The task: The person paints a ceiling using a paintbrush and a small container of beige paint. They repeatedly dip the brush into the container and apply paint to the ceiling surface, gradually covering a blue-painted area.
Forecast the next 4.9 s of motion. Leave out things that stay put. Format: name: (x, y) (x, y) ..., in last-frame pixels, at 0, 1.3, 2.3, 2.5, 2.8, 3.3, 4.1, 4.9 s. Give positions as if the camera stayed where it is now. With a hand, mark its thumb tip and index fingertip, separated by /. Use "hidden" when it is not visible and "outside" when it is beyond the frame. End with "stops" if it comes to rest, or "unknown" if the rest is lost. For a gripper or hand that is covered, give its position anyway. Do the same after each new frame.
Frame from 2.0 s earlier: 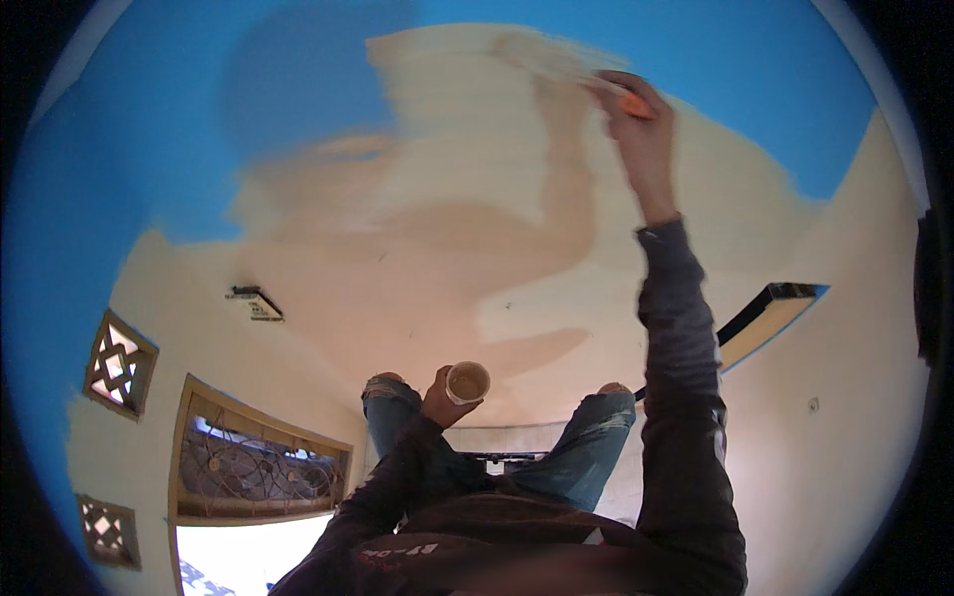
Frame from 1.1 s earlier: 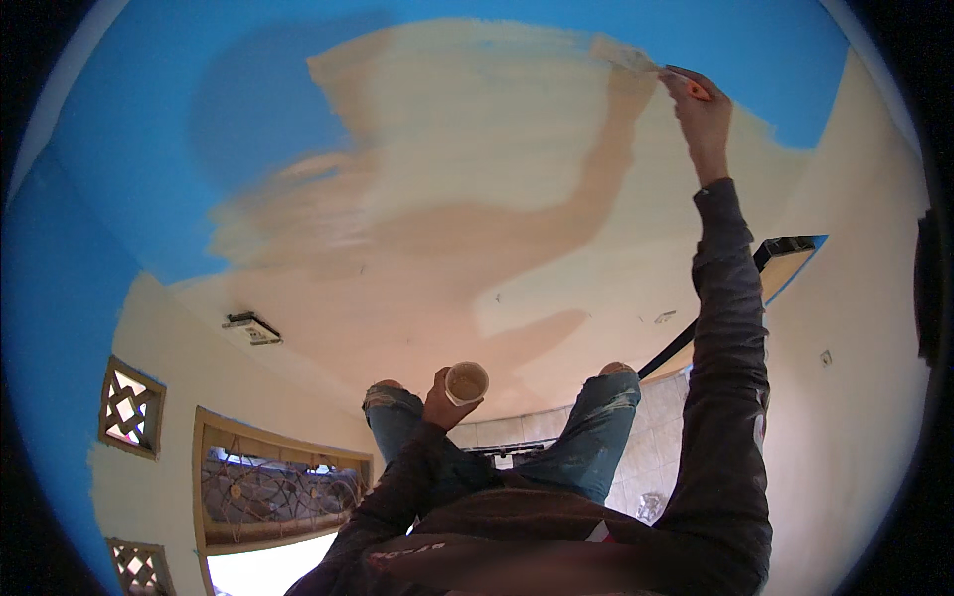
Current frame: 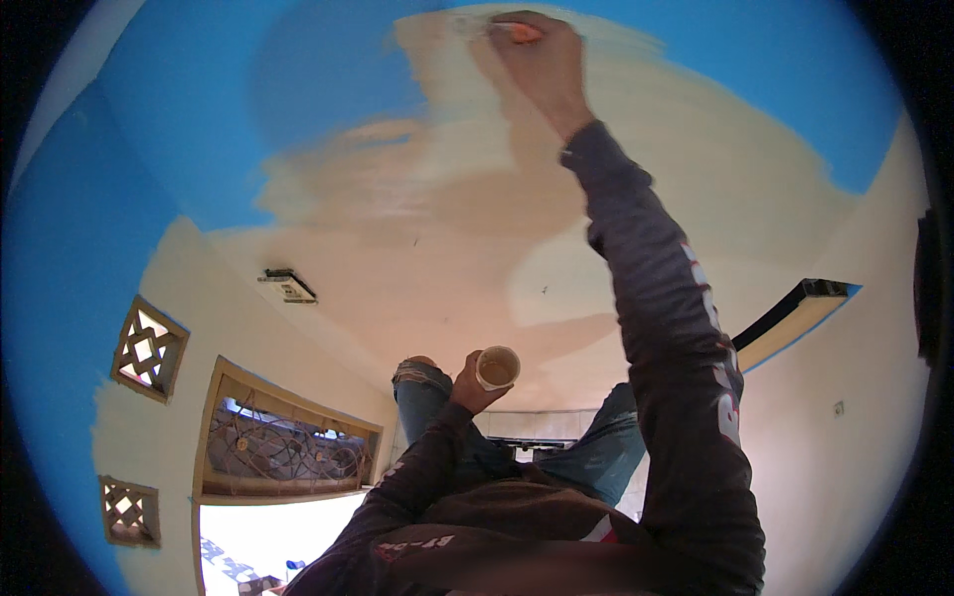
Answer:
paintbrush with orange-tipped handle: (486, 28) (710, 69) (619, 38) (688, 61) (766, 100) (757, 107) (710, 73) (690, 79)
right hand: (498, 29)/(498, 20) (728, 81)/(727, 73) (631, 42)/(625, 32) (699, 68)/(693, 64) (783, 105)/(776, 103) (758, 104)/(756, 100) (721, 79)/(716, 73) (684, 78)/(689, 74)

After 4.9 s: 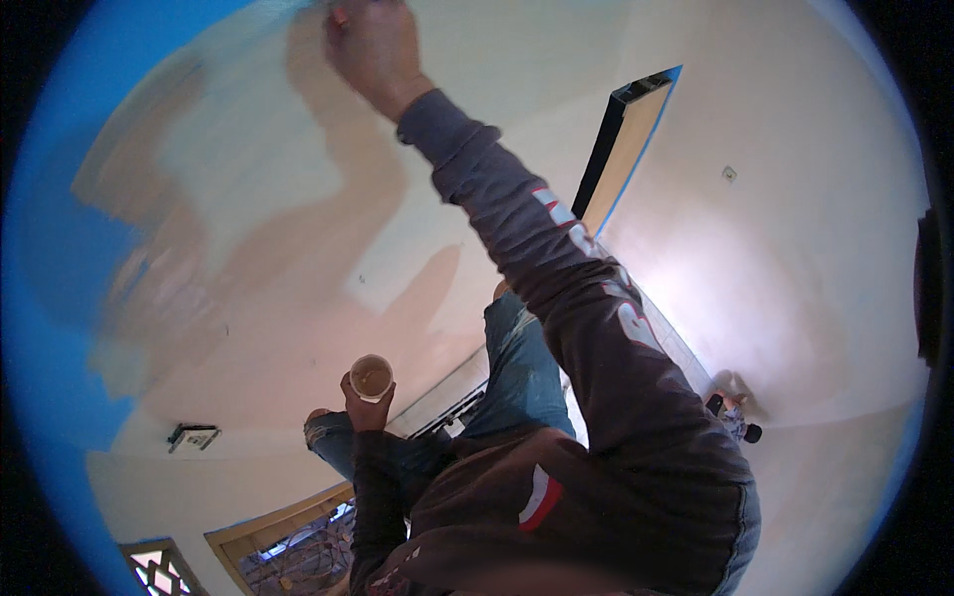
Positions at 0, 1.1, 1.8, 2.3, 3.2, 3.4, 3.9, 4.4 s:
paintbrush with orange-tipped handle: (334, 10) outside (317, 261) (287, 245) (367, 307) (393, 300) (402, 328) (401, 321)
small white plastic cup of beige paint: (371, 377) (375, 375) (374, 374) (375, 374) (379, 371) (380, 371) (380, 373) (392, 377)
left hand: (392, 385)/(354, 370) (398, 383)/(358, 368) (398, 380)/(354, 368) (398, 380)/(356, 367) (402, 381)/(359, 365) (405, 380)/(361, 363) (403, 382)/(360, 366) (418, 388)/(372, 366)
right hand: (325, 15)/(332, 6) outside (325, 250)/(322, 246) (297, 240)/(298, 234) (373, 294)/(372, 292) (410, 280)/(404, 284) (426, 325)/(416, 327) (421, 338)/(411, 327)

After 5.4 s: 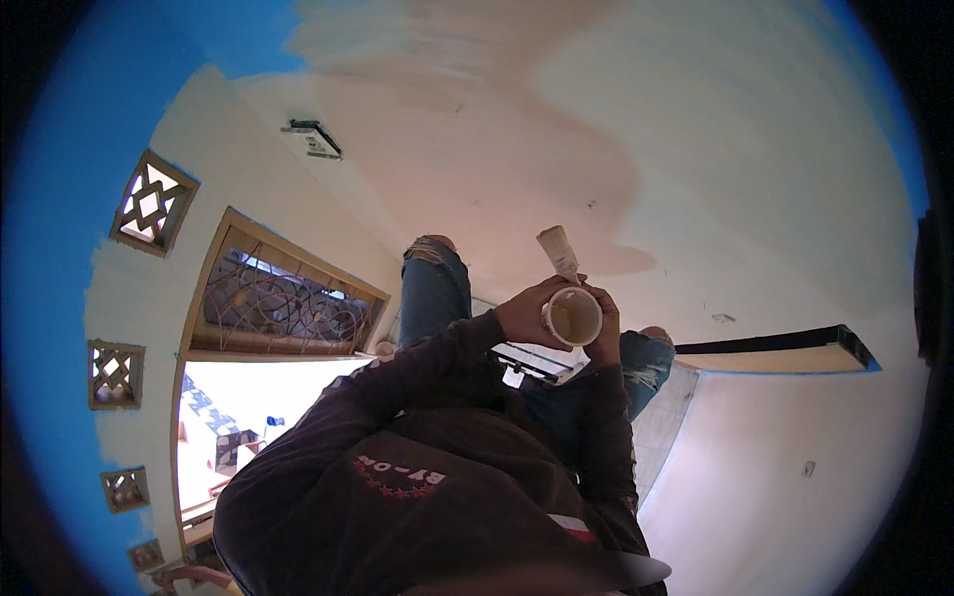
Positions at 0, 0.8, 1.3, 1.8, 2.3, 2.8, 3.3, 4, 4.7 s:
paintbrush with orange-tipped handle: (565, 264) (551, 251) (545, 243) (529, 240) (567, 268) (585, 274) stops
small white plastic cup of beige paint: (572, 316) (563, 298) (577, 298) (590, 291) (579, 292) stops
left hand: (564, 351)/(582, 284) (560, 330)/(569, 267) (554, 327)/(565, 262) (502, 258)/(502, 242) (558, 264)/(557, 252) (589, 278)/(586, 261) (590, 274)/(583, 258) (597, 276)/(588, 262) (601, 279)/(591, 264)
right hand: (581, 298)/(578, 289) (535, 319)/(579, 269) (545, 316)/(583, 277) (572, 307)/(605, 273) (568, 311)/(596, 274) stops

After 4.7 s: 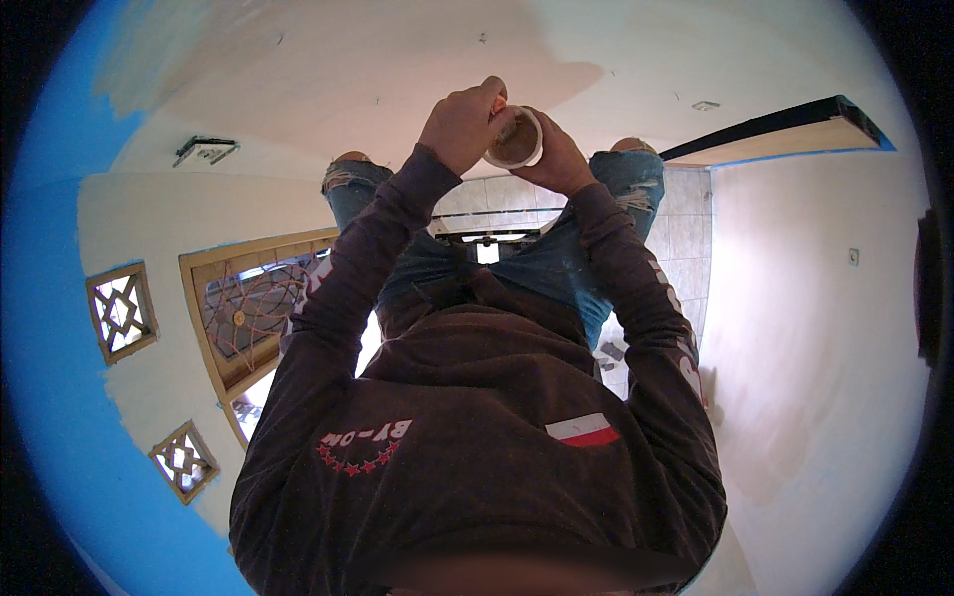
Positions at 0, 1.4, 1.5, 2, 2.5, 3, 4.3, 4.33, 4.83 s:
paintbrush with orange-tipped handle: (501, 116) (487, 113) (483, 111) (459, 112) (450, 130) (445, 147) (457, 147) stops
left hand: (516, 110)/(498, 100) (499, 99)/(475, 92) (489, 97)/(466, 91) (443, 83)/(419, 76) (435, 122)/(424, 119) (428, 148)/(424, 141) (430, 152)/(429, 151) stops

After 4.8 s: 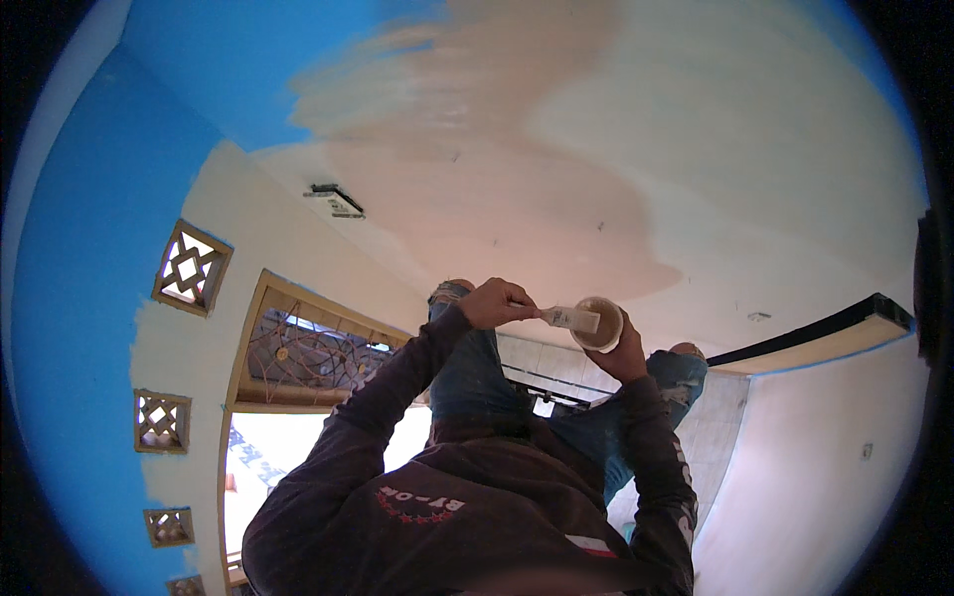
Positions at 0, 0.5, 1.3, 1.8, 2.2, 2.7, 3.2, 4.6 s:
paintbrush with orange-tipped handle: (555, 316) (555, 316) (562, 317) (564, 315) (561, 314) (564, 315) (550, 291) (424, 118)
small white plastic cup of beige paint: (596, 325) (596, 326) (599, 326) (601, 327) (601, 326) (601, 328) (591, 301) (497, 147)
left hand: (537, 314)/(534, 312) (538, 314)/(537, 312) (546, 317)/(544, 312) (547, 316)/(546, 312) (546, 316)/(543, 312) (546, 315)/(543, 310) (527, 294)/(527, 289) (400, 128)/(407, 140)
right hand: (581, 343)/(602, 304) (580, 344)/(601, 305) (581, 341)/(604, 305) (582, 340)/(604, 305) (581, 341)/(603, 305) (581, 342)/(603, 306) (569, 320)/(595, 278) (477, 181)/(512, 133)

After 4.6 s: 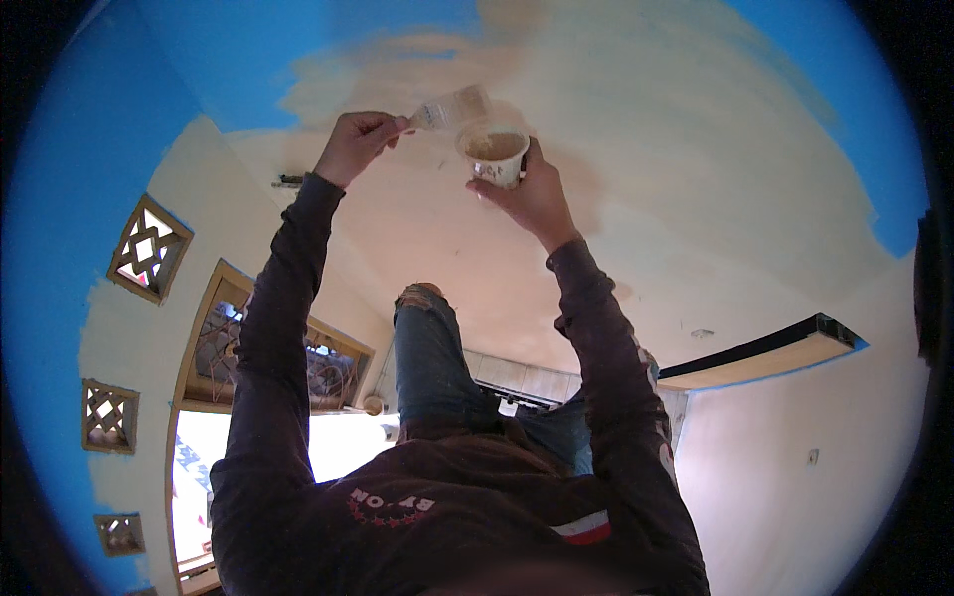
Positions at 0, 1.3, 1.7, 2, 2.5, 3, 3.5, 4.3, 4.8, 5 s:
paintbrush with orange-tipped handle: (426, 116) (346, 69) (285, 87) (271, 95) (371, 76) (414, 81) (426, 67) (264, 90) (290, 85) (343, 74)
small white plastic cup of beige paint: (493, 153) (510, 189) (551, 270) (556, 300) (552, 308) (549, 316) stops
left hand: (402, 122)/(406, 135) (330, 76)/(323, 77) (276, 95)/(267, 98) (268, 102)/(258, 110) (373, 92)/(362, 102) (410, 98)/(398, 107) (410, 77)/(403, 74) (253, 101)/(248, 103) (293, 96)/(285, 105) (347, 91)/(337, 100)
right hand: (473, 183)/(507, 143) (491, 218)/(525, 177) (532, 294)/(563, 257) (535, 322)/(565, 290) unknown

